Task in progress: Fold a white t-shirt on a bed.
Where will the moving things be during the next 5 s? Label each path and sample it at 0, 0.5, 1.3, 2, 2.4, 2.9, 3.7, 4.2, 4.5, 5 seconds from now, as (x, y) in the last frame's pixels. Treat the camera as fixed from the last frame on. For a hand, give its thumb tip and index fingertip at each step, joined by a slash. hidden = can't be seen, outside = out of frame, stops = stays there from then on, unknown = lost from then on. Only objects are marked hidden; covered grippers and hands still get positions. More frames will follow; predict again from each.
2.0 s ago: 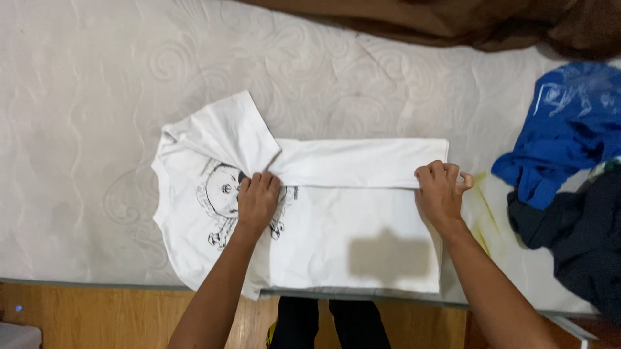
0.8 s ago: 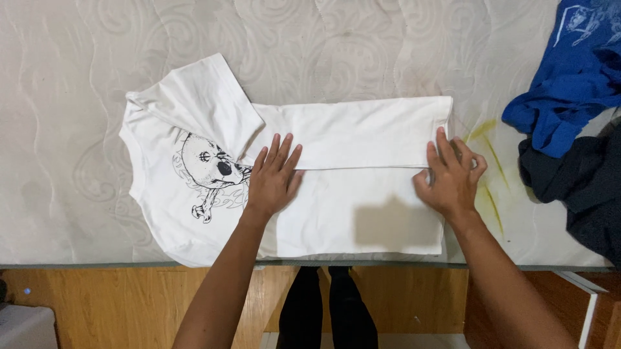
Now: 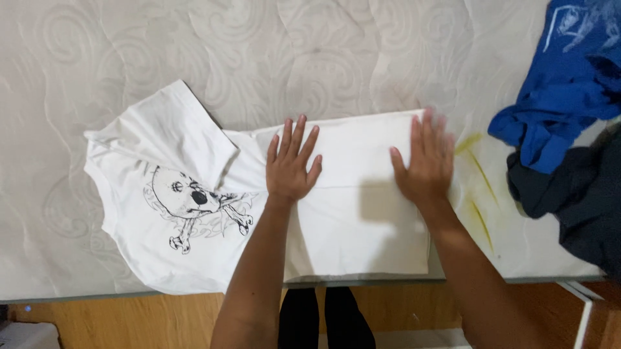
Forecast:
white t-shirt with skull print: (262, 194) (267, 196) (269, 198) (278, 193) (272, 195) (246, 208) (254, 199) (251, 203) (259, 199) (253, 197)
left hand: (318, 155)/(316, 126) (322, 158)/(320, 129) (323, 160)/(320, 132) (309, 158)/(314, 134) (171, 127)/(141, 95) (126, 177)/(119, 168) (133, 222)/(135, 212) (122, 151)/(116, 130) (117, 148)/(118, 147) (110, 155)/(100, 138)
right hand: (392, 152)/(415, 119) (349, 157)/(352, 126) (345, 160)/(346, 131) (321, 163)/(333, 135) (241, 170)/(254, 139) (193, 185)/(209, 166) (233, 206)/(226, 194) (258, 141)/(250, 120) (273, 129)/(274, 128) (248, 141)/(248, 121)

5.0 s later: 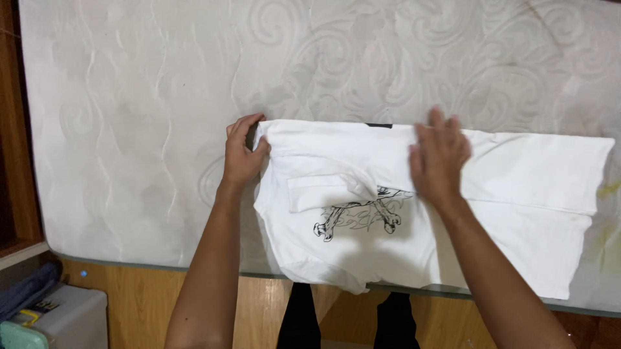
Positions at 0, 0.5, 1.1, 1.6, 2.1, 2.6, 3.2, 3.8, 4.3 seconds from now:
white t-shirt with skull print: (422, 204) (418, 202) (417, 212) (415, 211) (418, 218) (417, 209) stops
left hand: (267, 136)/(263, 118) (258, 124)/(259, 121) (295, 194)/(286, 185) (293, 211)/(295, 208) (285, 210)/(286, 201) (293, 164)/(288, 152) (283, 158)/(284, 155) (283, 159)/(273, 148) (314, 159)/(306, 129)
right hand: (414, 147)/(418, 127) (357, 159)/(356, 132) (358, 163)/(356, 135) (353, 208)/(356, 188) (363, 199)/(367, 195) (366, 156)/(368, 154) (368, 148)/(370, 146) (371, 145)/(381, 126) (360, 155)/(374, 124)

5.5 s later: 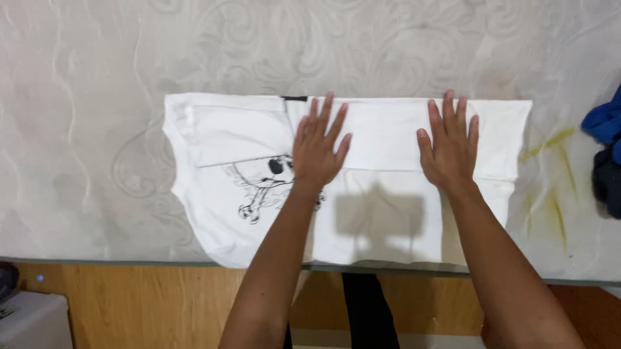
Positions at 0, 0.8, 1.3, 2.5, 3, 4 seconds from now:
white t-shirt with skull print: (344, 177) (351, 189) (350, 188) (345, 186) (341, 177) (351, 149)
left hand: (348, 135)/(343, 104) (347, 150)/(346, 121) (346, 149)/(345, 118) (264, 117)/(265, 93) (260, 101)/(260, 97) (342, 111)/(345, 80)
right hand: (418, 130)/(430, 101) (435, 146)/(448, 119) (433, 143)/(447, 116) (434, 126)/(434, 101) (435, 103)/(438, 97) (409, 114)/(415, 85)

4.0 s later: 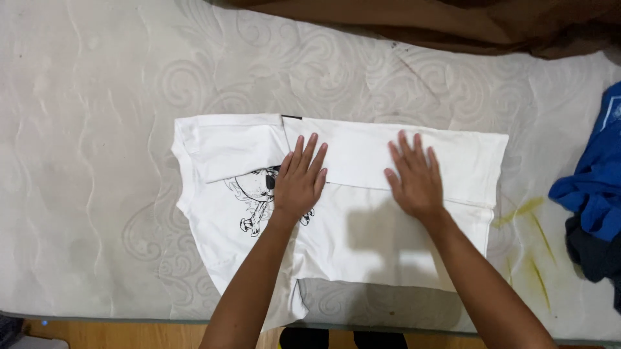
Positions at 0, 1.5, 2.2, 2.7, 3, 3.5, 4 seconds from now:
white t-shirt with skull print: (335, 202) (322, 197) (328, 193) (305, 185) (303, 186) stops
left hand: (325, 168)/(326, 141) (367, 193)/(369, 164) (226, 188)/(208, 166) (220, 189)/(206, 164) (221, 187)/(206, 163) (222, 189)/(206, 166) (223, 191)/(206, 168)
right hand: (387, 168)/(391, 142) (370, 176)/(372, 150) (270, 182)/(267, 147) (265, 171)/(258, 142) (262, 167)/(257, 140) (259, 168)/(259, 143) (261, 171)/(261, 145)

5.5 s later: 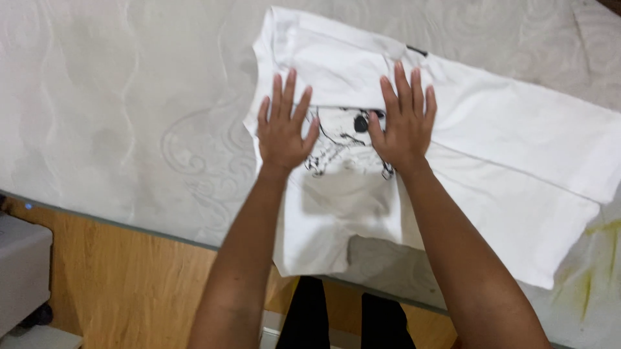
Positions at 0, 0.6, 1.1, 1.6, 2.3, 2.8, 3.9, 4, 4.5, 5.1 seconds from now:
white t-shirt with skull print: (430, 150) (435, 155) (416, 145) (440, 154) (442, 157) (444, 157) (433, 158) (433, 158) (438, 156) (455, 161)
left hand: (316, 120)/(309, 87) (416, 206)/(428, 178) (452, 223)/(467, 195) (457, 223)/(473, 198) (458, 226)/(475, 201) (460, 224)/(480, 199) (357, 219)/(381, 202) (357, 220)/(380, 204) (360, 225)/(377, 207) (382, 198)/(392, 189)
right hand: (372, 113)/(386, 76) (435, 198)/(453, 172) (508, 221)/(530, 197) (529, 229)/(554, 211) (524, 230)/(550, 210) (519, 228)/(543, 207) (513, 267)/(515, 239) (514, 266)/(515, 239) (515, 266)/(523, 241) (559, 248)/(561, 243)

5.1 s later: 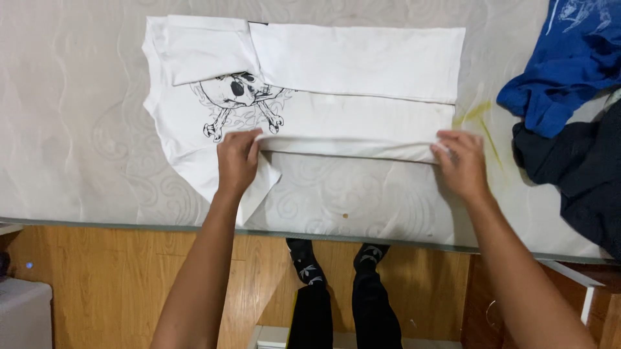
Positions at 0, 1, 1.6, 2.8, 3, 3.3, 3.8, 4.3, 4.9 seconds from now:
white t-shirt with skull print: (303, 95) (301, 74) (295, 80) (298, 84) (297, 84) (296, 82) (287, 78) (277, 75) (258, 64)
left hand: (256, 141)/(261, 131) (305, 98)/(300, 76) (348, 132)/(345, 103) (339, 130)/(336, 103) (339, 131)/(335, 103) (339, 127)/(336, 98) (304, 135)/(302, 103) (196, 176)/(201, 147) (148, 71)/(150, 64)
right hand: (436, 149)/(437, 145) (424, 105)/(427, 83) (413, 127)/(430, 100) (420, 132)/(437, 104) (417, 133)/(436, 104) (416, 131)/(434, 103) (324, 127)/(334, 100) (269, 144)/(238, 120) (237, 70)/(231, 51)

